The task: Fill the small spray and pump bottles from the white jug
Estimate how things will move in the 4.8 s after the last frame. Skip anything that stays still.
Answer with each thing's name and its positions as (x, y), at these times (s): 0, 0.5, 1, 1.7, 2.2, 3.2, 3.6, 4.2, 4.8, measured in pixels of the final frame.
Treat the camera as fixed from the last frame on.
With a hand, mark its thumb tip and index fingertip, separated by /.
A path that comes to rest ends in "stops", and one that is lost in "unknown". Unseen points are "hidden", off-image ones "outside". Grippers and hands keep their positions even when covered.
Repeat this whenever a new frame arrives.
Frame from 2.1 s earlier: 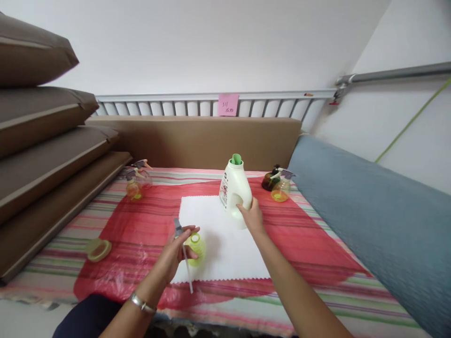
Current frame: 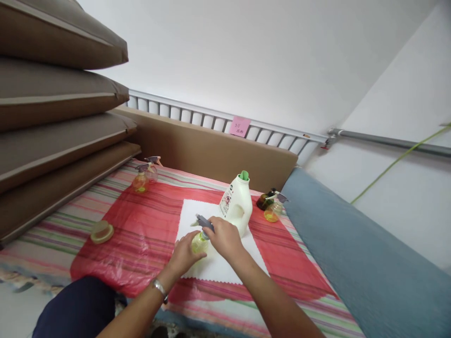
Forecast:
left hand: (204, 253)/(200, 232) (204, 254)/(201, 231) (204, 253)/(200, 232) (204, 253)/(200, 232) (203, 252)/(199, 231) (200, 253)/(199, 230) (209, 224)/(208, 224) (206, 224)/(206, 224) (206, 225)/(208, 228)
right hand: (206, 226)/(208, 226) (203, 226)/(205, 229) (203, 237)/(203, 223) (203, 236)/(203, 227) (201, 237)/(205, 226) (202, 237)/(204, 229) (200, 235)/(202, 227) (213, 242)/(213, 236) (204, 241)/(203, 235)

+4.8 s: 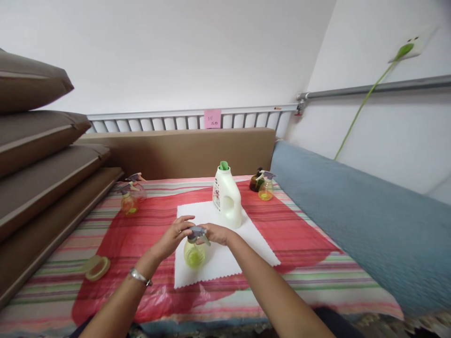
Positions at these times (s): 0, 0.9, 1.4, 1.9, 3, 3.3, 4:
right hand: (196, 245)/(194, 239) (187, 243)/(190, 234) stops

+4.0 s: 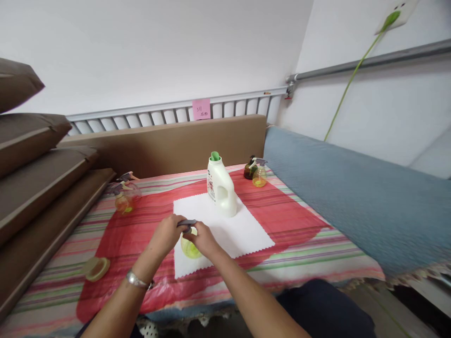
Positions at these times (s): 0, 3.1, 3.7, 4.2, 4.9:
yellow translucent spray bottle: (191, 245) (273, 187) stops
grey trigger spray head with tube: (187, 224) (274, 171) stops
left hand: (184, 226)/(189, 226) (192, 256)/(191, 242) (193, 255)/(188, 239) (190, 258)/(182, 244) (161, 233)/(165, 224)
right hand: (184, 235)/(185, 225) (275, 188)/(276, 184) (250, 247)/(245, 234) unknown

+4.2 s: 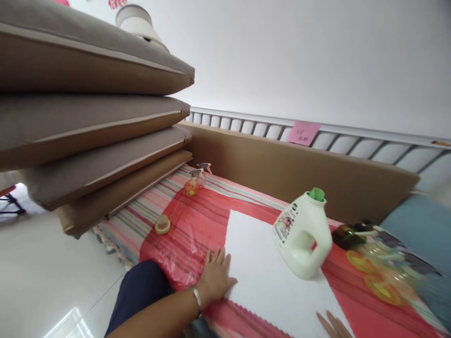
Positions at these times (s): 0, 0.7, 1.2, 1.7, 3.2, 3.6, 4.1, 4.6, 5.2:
yellow translucent spray bottle: (192, 187) (192, 187) (195, 184) (227, 219) (222, 224) (229, 231) (224, 222) (229, 231) (242, 250)
grey trigger spray head with tube: (195, 173) (195, 173) (202, 174) (251, 212) (243, 204) (251, 210) (247, 201) (254, 208) (263, 218)
left hand: (238, 280)/(231, 256) (219, 232)/(223, 225) (216, 224)/(219, 217) (217, 215)/(214, 201) (210, 210)/(218, 211) (216, 214)/(224, 219) (219, 224)/(211, 207) (219, 219)/(221, 216) (237, 256)/(236, 233)

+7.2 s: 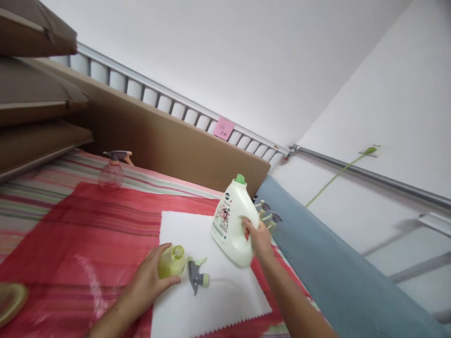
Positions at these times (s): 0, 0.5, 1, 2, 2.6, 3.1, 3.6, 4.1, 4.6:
white detergent jug: (235, 223) (262, 294) (258, 290) (249, 281) stops
yellow translucent spray bottle: (172, 262) (173, 267) (173, 268) (174, 270) stops
left hand: (175, 274)/(170, 246) (176, 280)/(174, 248) (177, 284)/(176, 249) (178, 288)/(177, 252) stops
right hand: (243, 218)/(243, 220) (265, 266)/(265, 260) unknown

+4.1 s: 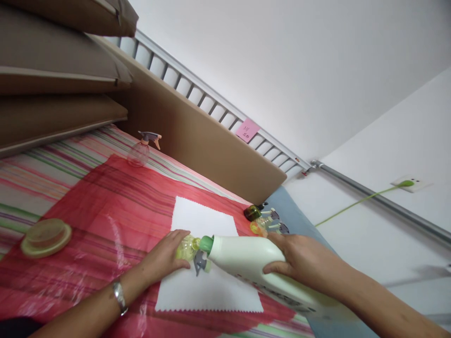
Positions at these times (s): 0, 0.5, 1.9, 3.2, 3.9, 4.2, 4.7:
white detergent jug: (262, 270) (262, 270) (258, 274) (224, 205) stops
grey trigger spray head with tube: (200, 263) (200, 263) (200, 263) (200, 263) (237, 234) (267, 211) (218, 219)
left hand: (189, 264)/(192, 234) (189, 265)/(192, 235) (184, 265)/(189, 230) (182, 262)/(183, 229) stops
right hand: (266, 265)/(274, 255) (264, 265)/(273, 253) (260, 268)/(265, 257) (232, 231)/(239, 225) (235, 247)/(234, 237) (263, 225)/(267, 212) (210, 228)/(213, 220)

